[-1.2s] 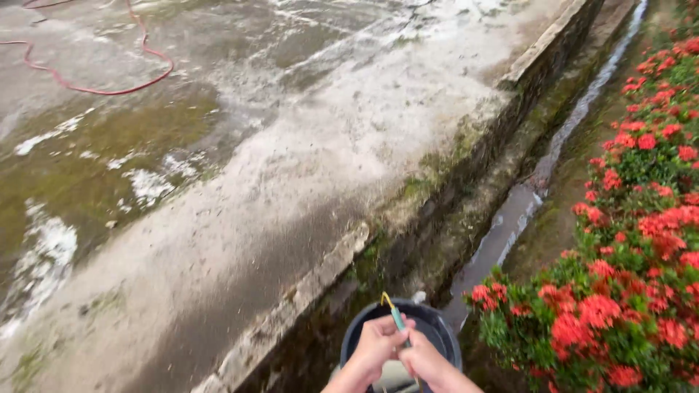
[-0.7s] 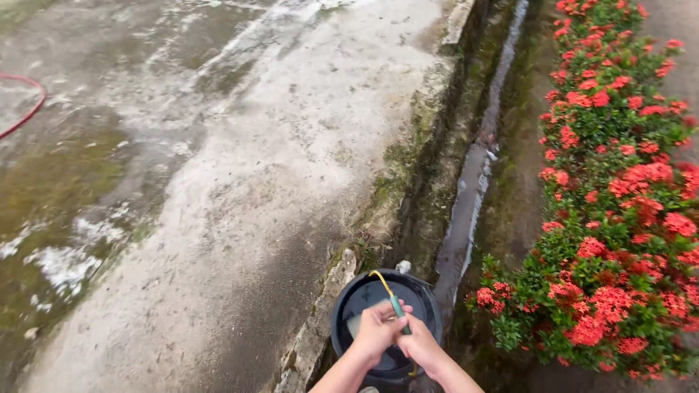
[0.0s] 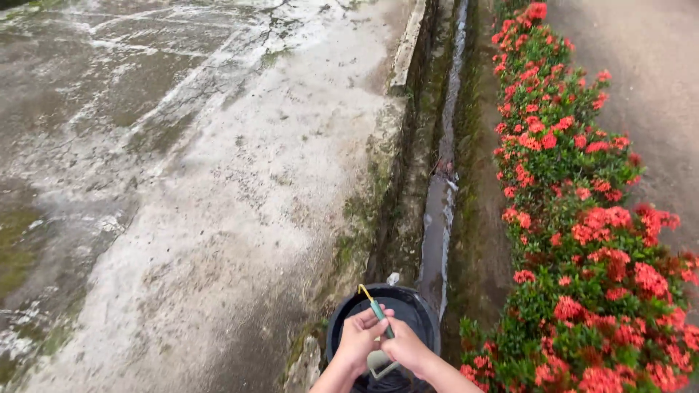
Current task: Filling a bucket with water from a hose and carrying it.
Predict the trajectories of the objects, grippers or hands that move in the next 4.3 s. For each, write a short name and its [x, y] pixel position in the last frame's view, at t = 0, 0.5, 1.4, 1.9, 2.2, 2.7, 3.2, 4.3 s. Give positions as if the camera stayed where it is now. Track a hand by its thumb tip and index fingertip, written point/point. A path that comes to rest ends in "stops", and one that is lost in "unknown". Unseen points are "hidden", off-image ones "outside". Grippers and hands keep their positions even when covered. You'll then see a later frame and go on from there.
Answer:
black bucket with yellow handle: [383, 337] [417, 246] [404, 187] [377, 164] [364, 161] [361, 158] stops
pale plastic mug dipper: [379, 362] [414, 257] [400, 197] [377, 170] [368, 161] [359, 156] [352, 178] [362, 151]
left hand: [384, 315]/[385, 302] [434, 223]/[435, 208] [405, 177]/[406, 171] [378, 155]/[377, 152] [361, 155]/[359, 154] [352, 156]/[350, 157] [337, 189]/[325, 180] [343, 150]/[344, 152]
right hand: [383, 340]/[372, 329] [431, 238]/[420, 230] [404, 189]/[399, 185] [382, 163]/[375, 160] [370, 162]/[359, 160] [364, 167]/[352, 163] [359, 192]/[350, 187] [377, 145]/[374, 151]

